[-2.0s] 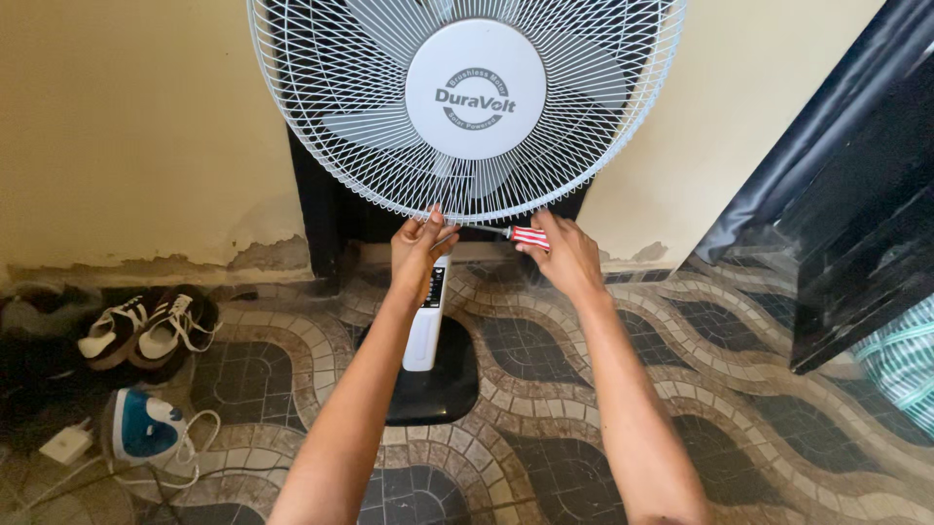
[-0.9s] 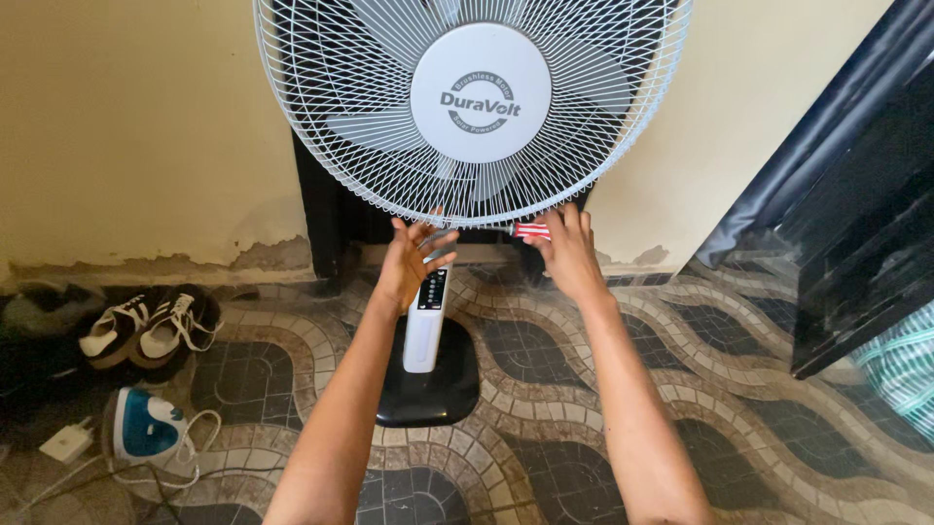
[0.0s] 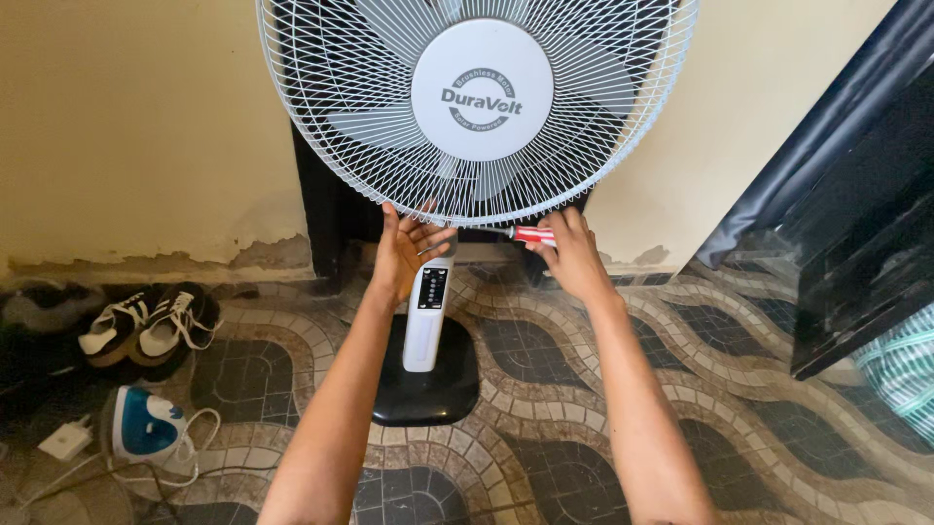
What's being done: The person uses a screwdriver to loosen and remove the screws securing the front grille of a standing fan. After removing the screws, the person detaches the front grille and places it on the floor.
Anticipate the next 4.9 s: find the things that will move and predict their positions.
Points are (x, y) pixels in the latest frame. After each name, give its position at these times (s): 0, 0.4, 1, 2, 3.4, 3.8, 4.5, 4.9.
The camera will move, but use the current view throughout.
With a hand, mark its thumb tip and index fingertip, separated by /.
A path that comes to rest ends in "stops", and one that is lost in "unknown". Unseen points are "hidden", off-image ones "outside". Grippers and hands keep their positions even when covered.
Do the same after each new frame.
red and white handled screwdriver: (521, 233) (523, 235) (572, 247) (631, 176) (755, 332) (780, 350) (704, 336) (697, 362)
white front fan grille: (482, 90) (488, 101) (492, 92) (486, 91) (682, 254) (651, 297) (616, 305) (611, 338)
white plastic grille retaining ring: (476, 63) (476, 63) (481, 57) (464, 32) (634, 211) (640, 278) (605, 316) (603, 339)
left hand: (381, 208)/(435, 205) (409, 208)/(434, 209) (386, 185)/(352, 165) (364, 126)/(280, 98) (513, 276)/(490, 224) (524, 303)/(501, 269) (550, 327)/(526, 305) (545, 359)/(543, 349)
right hand: (530, 246)/(546, 228) (530, 247)/(544, 227) (558, 259)/(573, 255) (598, 170)/(621, 147) (740, 307)/(732, 275) (789, 324)/(778, 310) (702, 286)/(699, 307) (693, 334)/(695, 333)

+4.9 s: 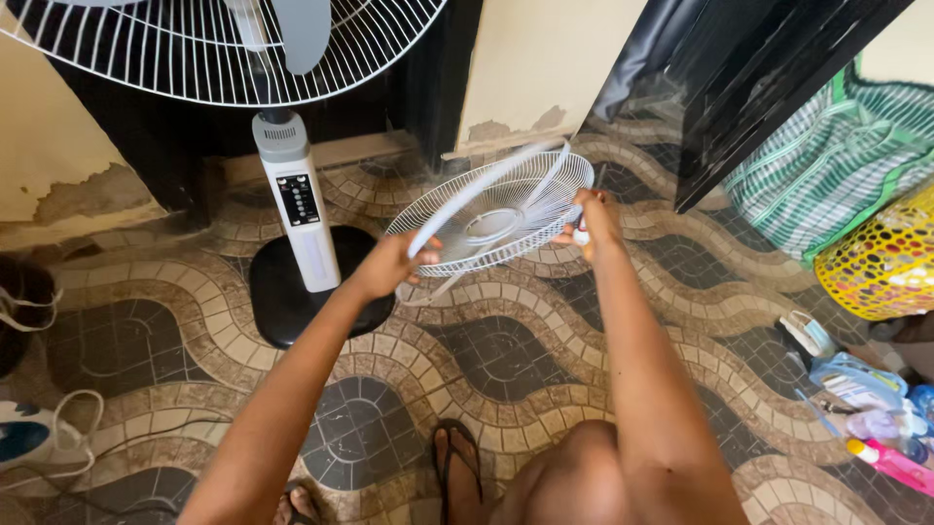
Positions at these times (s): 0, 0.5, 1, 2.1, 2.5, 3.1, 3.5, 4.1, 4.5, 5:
red and white handled screwdriver: (582, 226) (639, 254) (658, 260) (556, 319) (523, 352) (547, 325) (548, 349) (546, 343) (505, 348) (366, 336)
white front fan grille: (492, 219) (519, 246) (575, 198) (484, 284) (470, 286) (466, 279) stops
white plastic grille retaining ring: (482, 222) (420, 266) (448, 290) (400, 126) (445, 153) (511, 222) (472, 297) (467, 299) (483, 386) (483, 386)
left hand: (432, 254)/(430, 244) (377, 254)/(385, 246) (390, 299)/(389, 291) (392, 175)/(387, 168) (416, 183)/(414, 172) (426, 215)/(438, 206) (399, 302)/(389, 280) (392, 314)/(380, 296) (362, 312)/(364, 301) (283, 348)/(284, 344)
right hand: (576, 199)/(578, 198) (630, 235)/(617, 225) (669, 243)/(668, 245) (545, 319)/(554, 310) (513, 341)/(523, 336) (542, 309)/(545, 302) (539, 340)/(547, 336) (539, 333)/(545, 329) (493, 352)/(492, 346) (378, 346)/(368, 335)

